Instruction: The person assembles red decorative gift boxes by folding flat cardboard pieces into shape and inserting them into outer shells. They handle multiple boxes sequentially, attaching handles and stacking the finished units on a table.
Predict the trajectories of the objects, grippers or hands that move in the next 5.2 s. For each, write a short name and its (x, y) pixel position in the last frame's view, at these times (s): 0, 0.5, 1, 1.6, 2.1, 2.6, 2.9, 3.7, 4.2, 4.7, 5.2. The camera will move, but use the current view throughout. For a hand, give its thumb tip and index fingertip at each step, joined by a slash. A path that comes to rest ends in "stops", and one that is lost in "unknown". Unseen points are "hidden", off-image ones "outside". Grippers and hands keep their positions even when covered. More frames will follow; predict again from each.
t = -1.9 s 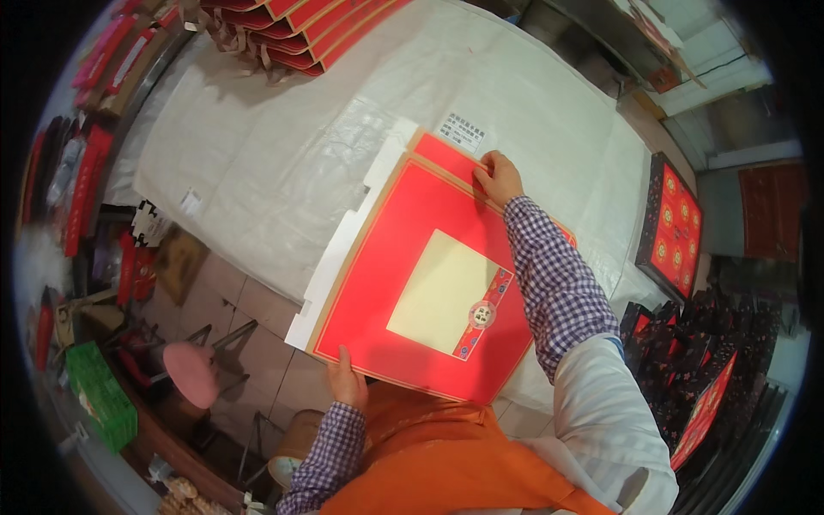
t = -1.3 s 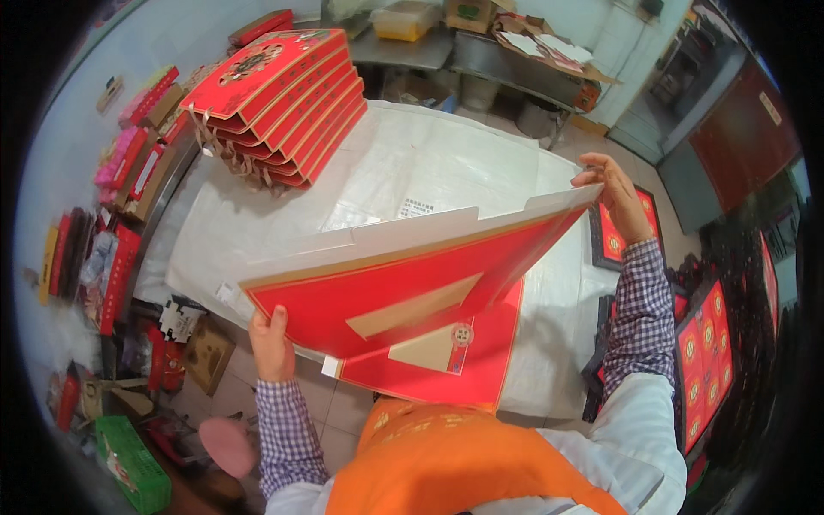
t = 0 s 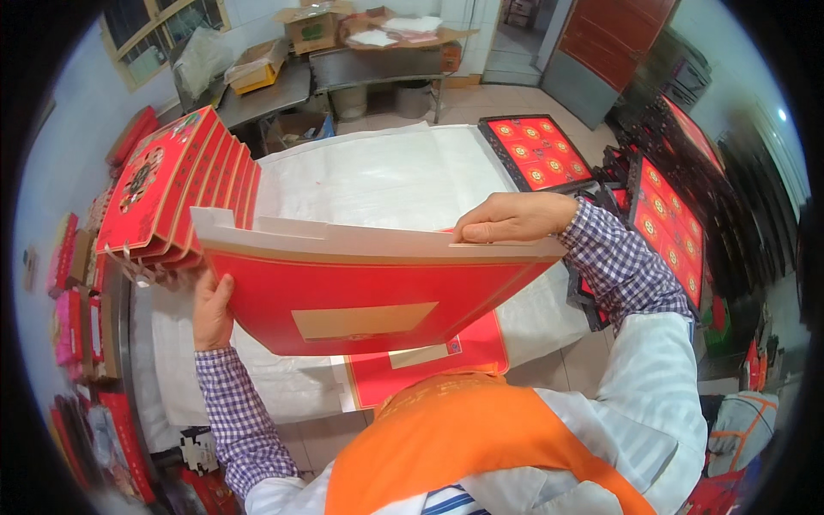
red decorative cardboard gift box shell: (380, 290) (376, 295) (376, 309) (379, 310) (368, 288) (391, 270) (394, 273) (393, 244) (429, 273) (415, 320) (405, 345)
left hand: (224, 275)/(230, 254) (217, 294)/(223, 271) (213, 296)/(218, 267) (209, 290)/(216, 264) (237, 273)/(249, 252) (254, 224)/(286, 194) (267, 251)/(287, 223) (233, 182)/(259, 163) (339, 187)/(334, 202) (345, 239)/(339, 252) (354, 255)/(342, 268)
right hand: (464, 238)/(455, 245) (465, 250)/(465, 246) (463, 273)/(473, 281) (480, 286)/(469, 285) (481, 270)/(473, 260) (486, 232)/(489, 227) (490, 233)/(493, 227) (528, 226)/(528, 214) (535, 288)/(526, 270) (513, 313)/(503, 300) (478, 430)/(464, 432)

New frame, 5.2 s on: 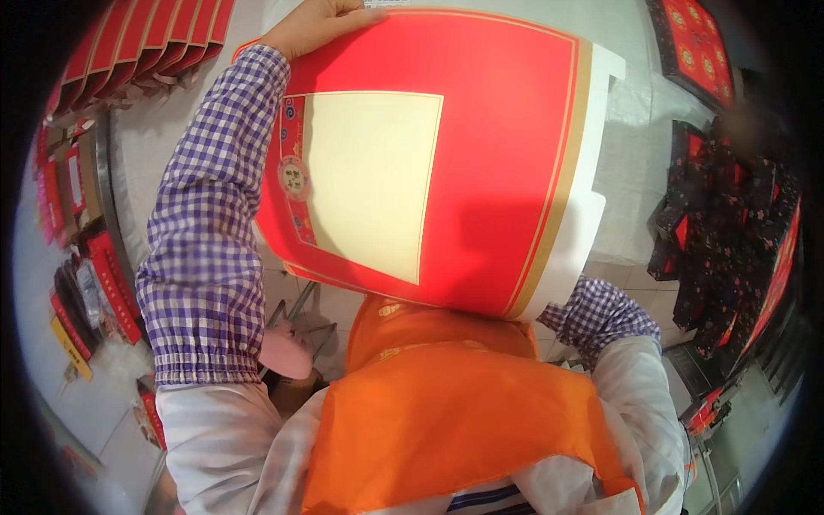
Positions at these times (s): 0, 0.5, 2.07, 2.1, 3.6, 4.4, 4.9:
red decorative cardboard gift box shell: (418, 174) (425, 201) (465, 296) (464, 302) (355, 65) (415, 144) (430, 127)
left hand: (375, 16)/(354, 33) (396, 87)/(392, 63) (395, 341)/(340, 141) (401, 346)/(333, 137) (205, 93)/(215, 87) (320, 214)/(325, 207) (348, 192)/(330, 190)
right hand: (469, 317)/(453, 305) (479, 300)/(458, 288) (657, 415)/(537, 272) (671, 425)/(544, 259) (487, 2)/(480, 15) (557, 129)/(540, 124) (539, 132)/(547, 123)

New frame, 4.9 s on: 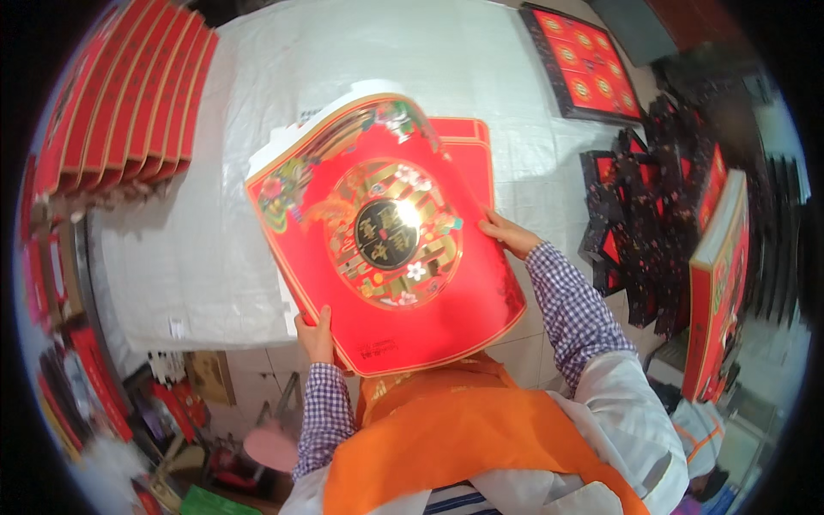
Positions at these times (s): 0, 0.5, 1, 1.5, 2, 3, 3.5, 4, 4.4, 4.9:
red decorative cardboard gift box shell: (386, 238) (383, 236) (417, 201) (424, 183) (428, 175) (422, 167) (429, 165) (436, 163) (431, 170) (424, 167)
left hand: (326, 307)/(308, 308) (320, 306)/(300, 303) (353, 278)/(327, 281) (364, 258)/(346, 264) (379, 252)/(337, 251) (364, 155)/(342, 125) (399, 258)/(382, 221) (394, 260)/(380, 221) (396, 255)/(382, 218) (404, 249)/(394, 215)
right hand: (476, 222)/(479, 208) (461, 234)/(479, 204) (456, 231)/(477, 186) (466, 165)/(486, 136) (478, 145)/(500, 120) (488, 148)/(508, 127) (447, 169)/(465, 142) (481, 108)/(492, 85) (514, 234)/(528, 205) (519, 136)/(532, 144)

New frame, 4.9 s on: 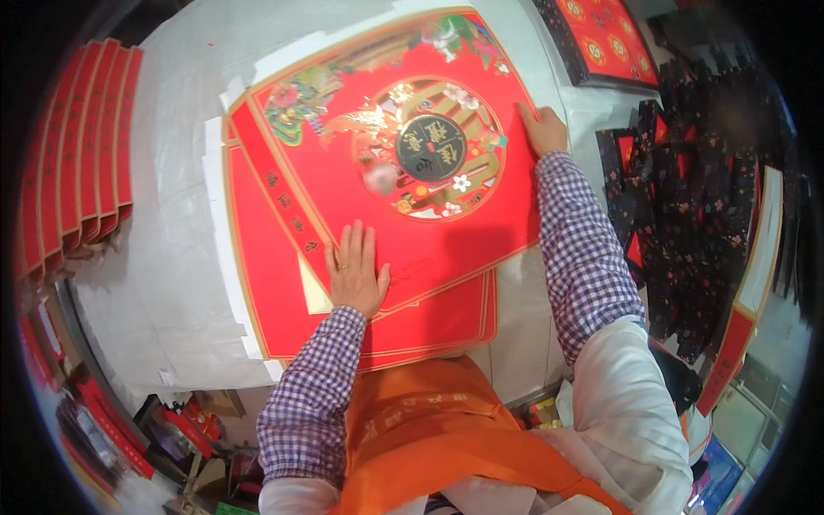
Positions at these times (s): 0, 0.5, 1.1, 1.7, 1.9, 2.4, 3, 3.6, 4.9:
red decorative cardboard gift box shell: (399, 161) (447, 166) (416, 405) outside outside outside outside outside outside
left hand: (384, 266)/(366, 229) (269, 205)/(242, 190) (205, 398)/(144, 348) outside/(108, 458) outside/(110, 464) outside/(115, 465) outside/(101, 450) outside/(111, 463) unknown
right hand: (520, 109)/(537, 118) (633, 213)/(633, 221) (670, 370)/(688, 295) (751, 442)/(766, 328) unknown

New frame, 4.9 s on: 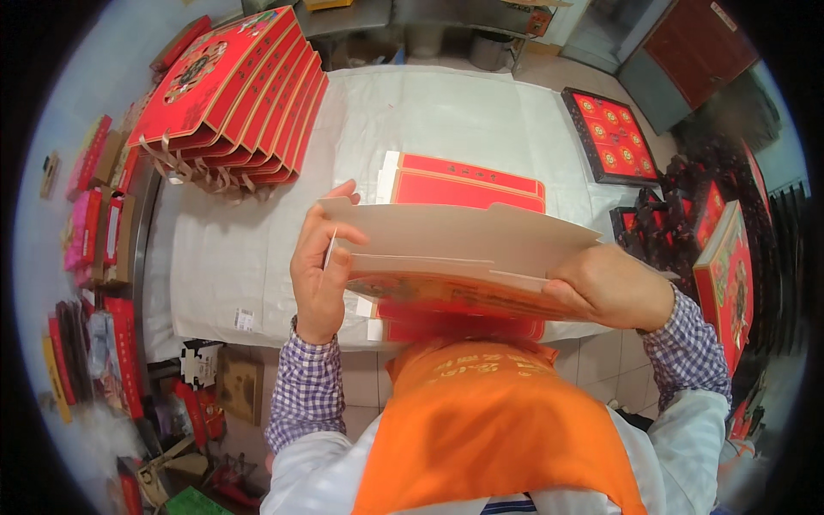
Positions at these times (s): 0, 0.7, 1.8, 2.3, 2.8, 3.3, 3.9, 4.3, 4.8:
red decorative cardboard gift box shell: (470, 264) (480, 269) (503, 303) (489, 325) (505, 323) (504, 303) (482, 290) (492, 287) (501, 285)
left hand: (345, 247)/(360, 235) (347, 244)/(356, 250) (417, 315)/(407, 292) (451, 331)/(448, 329) (464, 334)/(466, 316) (430, 334)/(442, 299) (313, 320)/(304, 281) (356, 299)/(351, 257) (344, 301)/(325, 250)
right hand: (549, 287)/(558, 284) (458, 283)/(457, 278) (506, 326)/(509, 317) (511, 359)/(525, 353) (558, 338)/(570, 333) (534, 353)/(535, 305) (539, 325)/(503, 301) (541, 329)/(502, 310) (541, 319)/(505, 303)

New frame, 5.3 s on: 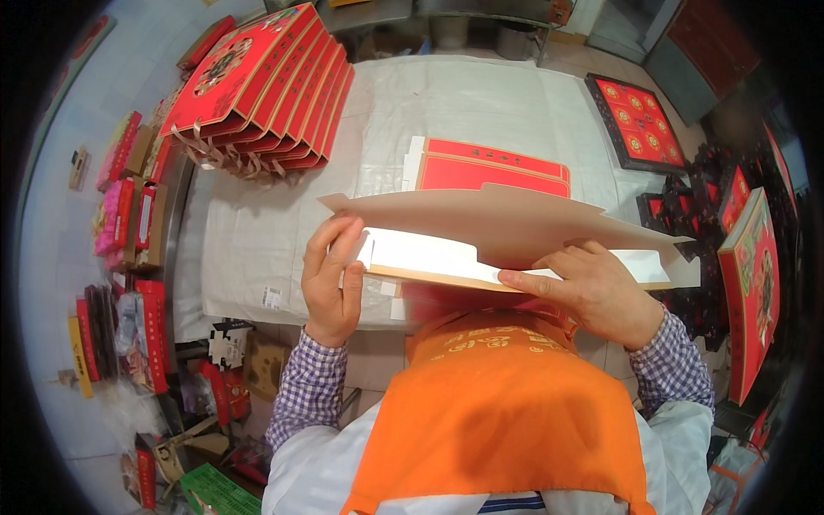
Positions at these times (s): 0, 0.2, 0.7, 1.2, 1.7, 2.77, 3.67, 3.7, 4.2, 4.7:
red decorative cardboard gift box shell: (502, 247) (505, 248) (501, 250) (552, 248) (534, 240) (527, 249) (491, 258) (491, 259) (472, 261) (470, 254)
left hand: (355, 260)/(358, 229) (359, 261)/(355, 235) (364, 264)/(364, 243) (353, 258)/(357, 232) (350, 256)/(357, 234) (346, 251)/(341, 215) (355, 264)/(355, 238) (354, 264)/(354, 240) (323, 253)/(315, 233) (345, 250)/(314, 204)
right hand: (551, 296)/(511, 274) (553, 294)/(514, 272) (553, 288)/(513, 266) (671, 279)/(700, 264) (649, 266)/(653, 235) (660, 281)/(661, 259) (551, 238)/(518, 222) (550, 242)/(517, 220) (547, 281)/(510, 232) (570, 263)/(527, 225)

